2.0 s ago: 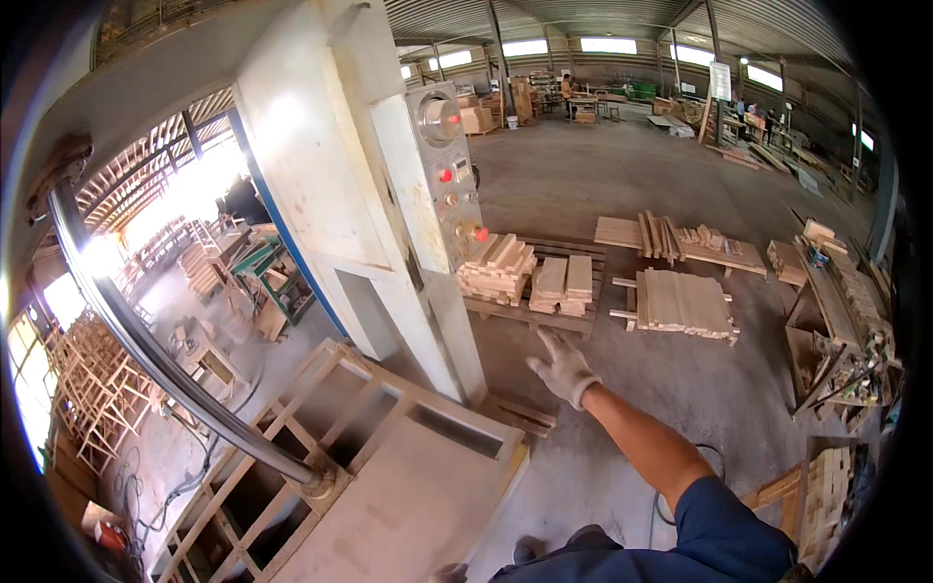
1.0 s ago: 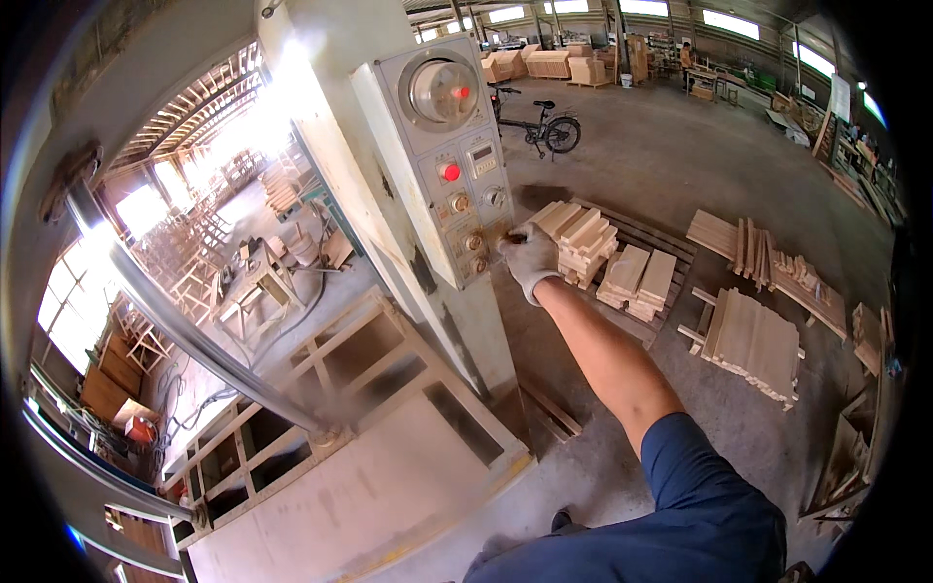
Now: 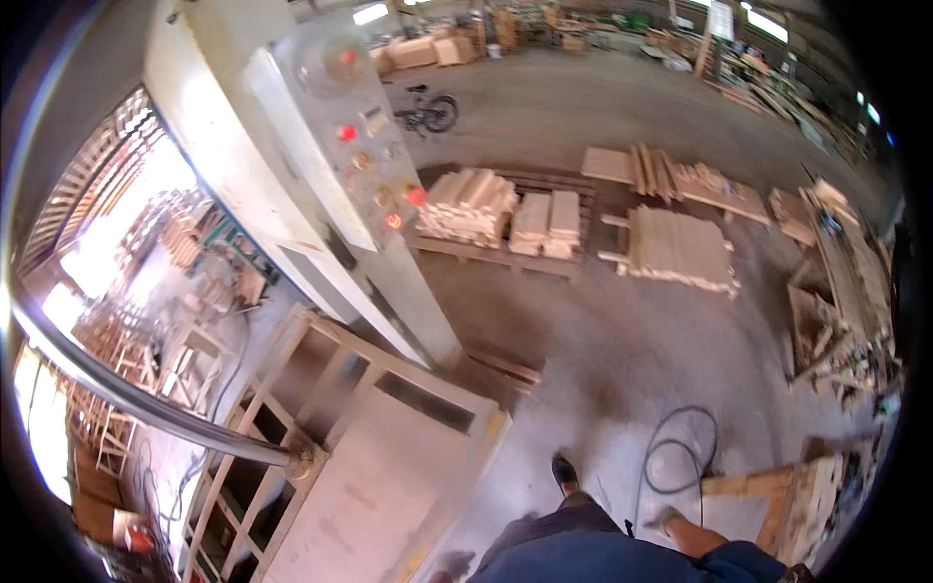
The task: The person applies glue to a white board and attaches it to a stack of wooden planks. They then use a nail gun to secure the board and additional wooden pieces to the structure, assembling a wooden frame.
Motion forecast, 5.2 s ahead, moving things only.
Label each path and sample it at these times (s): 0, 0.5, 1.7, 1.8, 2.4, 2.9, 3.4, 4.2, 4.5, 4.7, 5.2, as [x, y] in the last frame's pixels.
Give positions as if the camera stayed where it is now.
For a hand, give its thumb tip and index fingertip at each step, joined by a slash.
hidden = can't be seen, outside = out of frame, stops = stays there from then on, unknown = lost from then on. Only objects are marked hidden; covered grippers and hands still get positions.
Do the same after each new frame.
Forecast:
right hand: [640, 530]/[657, 521] outside outside outside unknown

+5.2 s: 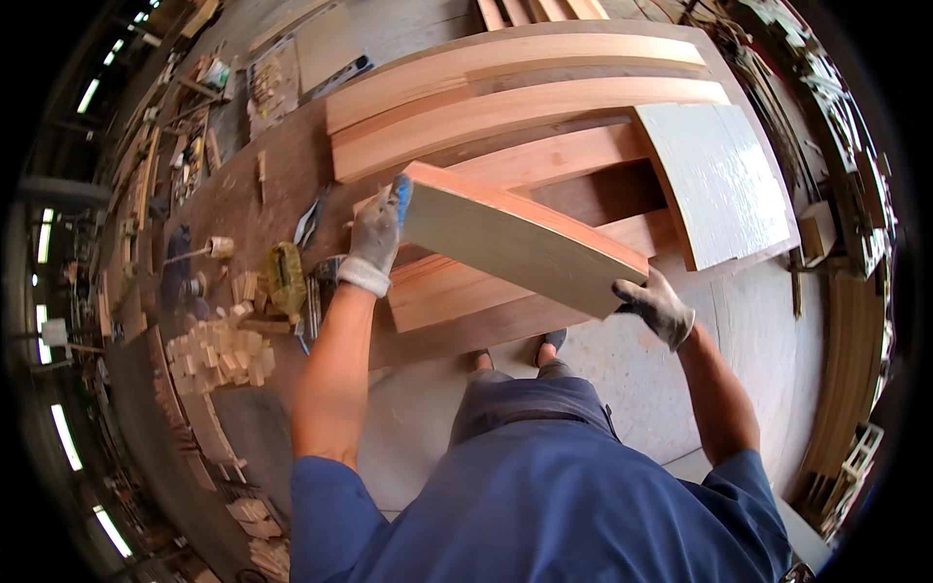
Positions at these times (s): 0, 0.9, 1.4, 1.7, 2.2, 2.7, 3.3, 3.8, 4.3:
short wooden board with white glued face: [518, 240] [462, 263] [467, 276] [472, 275] stops
left hand: [398, 177]/[411, 190] [375, 293]/[371, 279] [404, 334]/[389, 313] [417, 334]/[390, 314] [416, 333]/[387, 299] [414, 336]/[387, 301] [418, 329]/[397, 295] [424, 330]/[418, 299] [423, 333]/[416, 303]
right hand: [618, 281]/[605, 262] [581, 261]/[573, 209] [578, 290]/[577, 224] [583, 293]/[581, 231] [576, 287]/[565, 242] [574, 285]/[564, 241] [582, 283]/[570, 235] [605, 279]/[585, 230] [606, 280]/[584, 233]

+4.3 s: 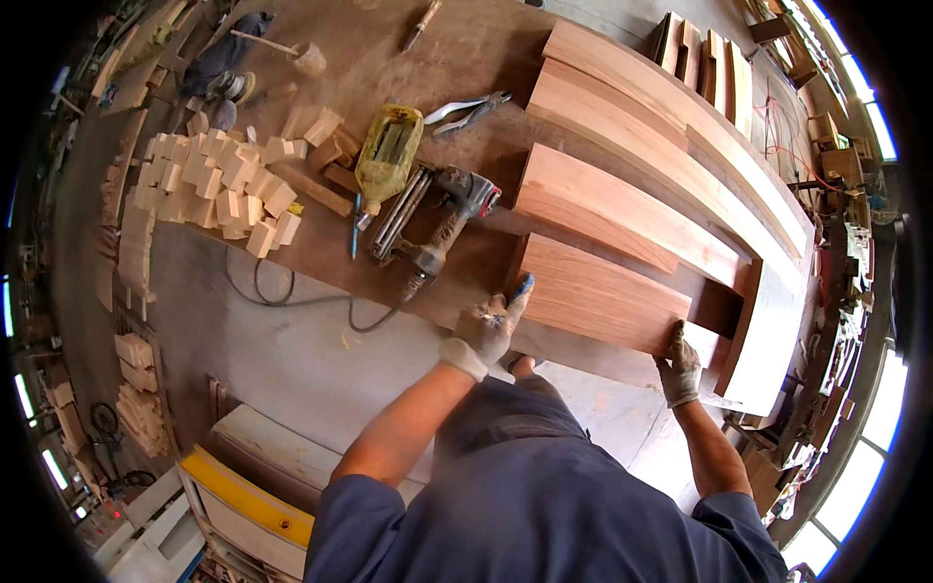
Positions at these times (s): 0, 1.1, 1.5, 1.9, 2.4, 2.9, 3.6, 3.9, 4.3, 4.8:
pneumatic nail gun: [443, 211] [427, 215] [585, 376] [721, 400] [718, 404] [707, 409] [700, 397] [707, 381] [701, 369] [696, 362]
short wooden board with white glued face: [602, 297] [610, 298] [610, 298] [610, 298] [573, 282] [583, 285] [605, 298] stops
left hand: [507, 312]/[526, 282] [417, 261]/[402, 221] [548, 413]/[550, 384] [562, 353]/[568, 311] [479, 301]/[495, 263] [503, 313]/[522, 272] [620, 344]/[648, 315] stops
right hand: [659, 358]/[683, 320] [641, 398]/[642, 392] [626, 430]/[614, 412] [705, 406]/[699, 389] [702, 419]/[699, 406] [682, 423]/[682, 409] [674, 414]/[672, 407] [682, 396]/[681, 389] [678, 386]/[676, 380] [674, 379]/[672, 373]

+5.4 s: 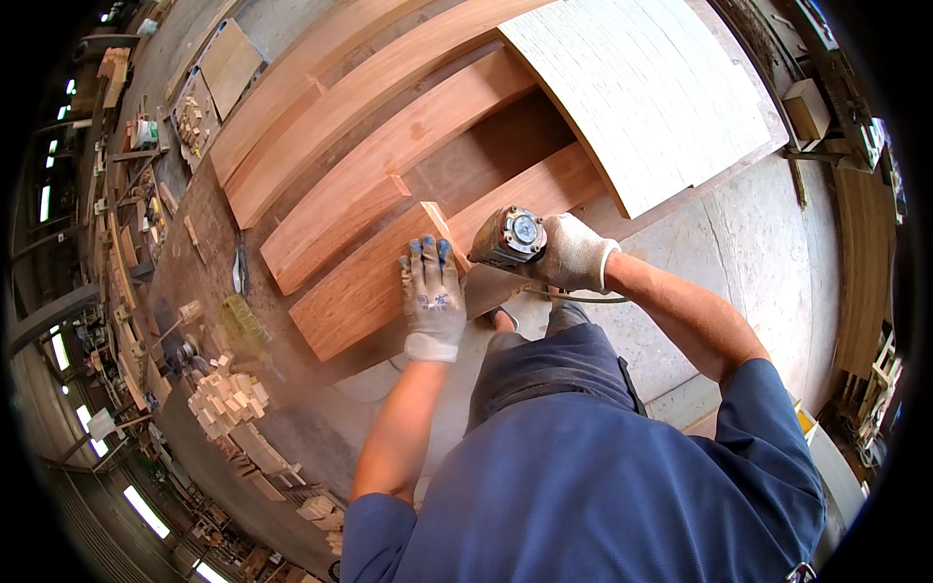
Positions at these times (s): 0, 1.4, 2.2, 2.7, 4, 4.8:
pneumatic nail gun: [509, 239] [514, 210] [458, 236] [283, 334] [261, 326] [254, 328]
short wooden board with white glued face: [373, 281] [373, 282] [394, 270] [394, 278] [416, 270] [398, 287]
left hand: [458, 281]/[442, 244] [457, 284]/[436, 242] [370, 333]/[337, 311] [362, 342]/[338, 320] [368, 322]/[381, 328] [372, 353]/[344, 348]
right hand: [527, 266]/[528, 255] [514, 236]/[514, 225] [476, 268]/[466, 247] [297, 362]/[294, 334] [273, 345]/[276, 324] [273, 351]/[272, 330]

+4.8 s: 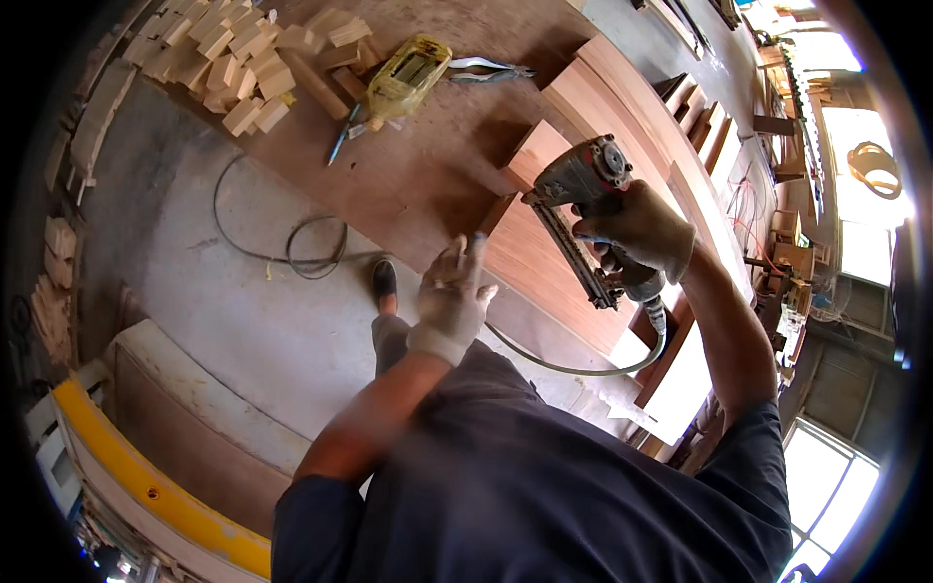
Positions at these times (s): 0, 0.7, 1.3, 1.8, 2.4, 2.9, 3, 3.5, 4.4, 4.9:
pneumatic nail gun: [576, 194] [494, 189] [490, 198] [516, 148] [496, 181] [491, 198] [492, 199] [495, 190] [493, 201] [495, 205]
short wooden board with white glued face: [551, 274] [560, 286] [561, 288] [562, 273] [563, 283] [564, 290] [565, 291] [560, 286] [567, 291] [565, 293]
left hand: [485, 276]/[472, 243] [485, 269]/[510, 241] [485, 272]/[510, 242] [513, 261]/[480, 219] [496, 278]/[512, 249] [491, 277]/[514, 249] [491, 278]/[514, 250] [484, 271]/[502, 242] [491, 276]/[515, 250] [487, 278]/[515, 249]
right hand: [576, 233]/[581, 220] [507, 213]/[508, 208] [504, 219]/[515, 219] [527, 178]/[532, 174] [509, 206]/[517, 205] [506, 222]/[512, 221] [508, 225]/[511, 222] [507, 214]/[515, 213] [510, 229]/[505, 222] [511, 232]/[511, 225]

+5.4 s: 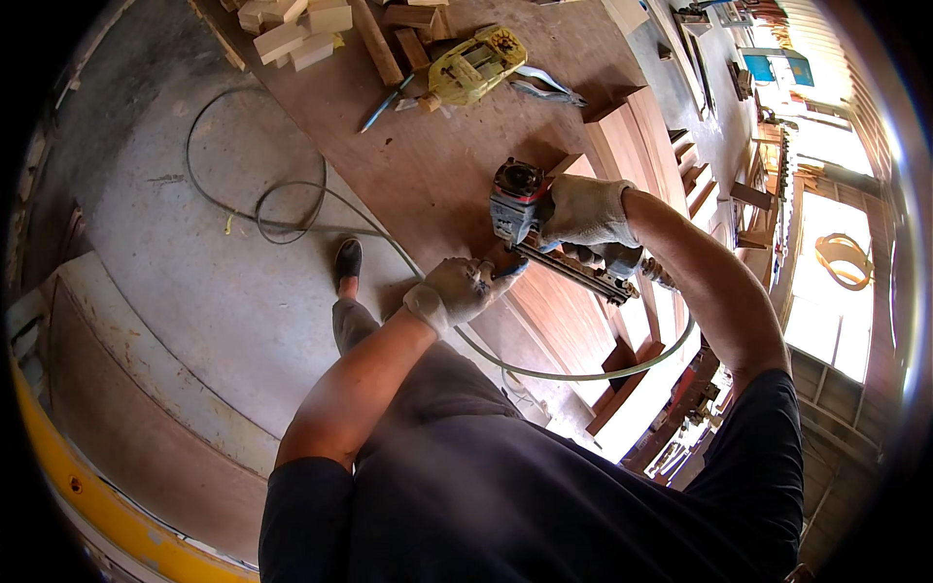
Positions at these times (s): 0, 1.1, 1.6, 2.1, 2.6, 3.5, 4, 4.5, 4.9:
pneumatic nail gun: [531, 217] [551, 207] [553, 202] [563, 195] [559, 197] [539, 223] [524, 239] [527, 242] [622, 262]
short wooden board with white glued face: [561, 313] [568, 314] [569, 316] [570, 314] [571, 316] [570, 341] stops
left hand: [485, 281]/[520, 260] [485, 288]/[523, 266] [487, 291]/[525, 269] [485, 292]/[526, 269] [486, 294]/[526, 270] [519, 314]/[483, 265] [527, 303]/[498, 275] [524, 301]/[478, 268] [523, 282]/[509, 269]
right hand: [545, 248]/[538, 240] [556, 234]/[556, 231] [561, 228]/[558, 223] [571, 220]/[566, 214] [570, 220]/[566, 215] [545, 254]/[546, 253] [536, 271]/[531, 262] [537, 275]/[534, 267] [627, 290]/[612, 257]

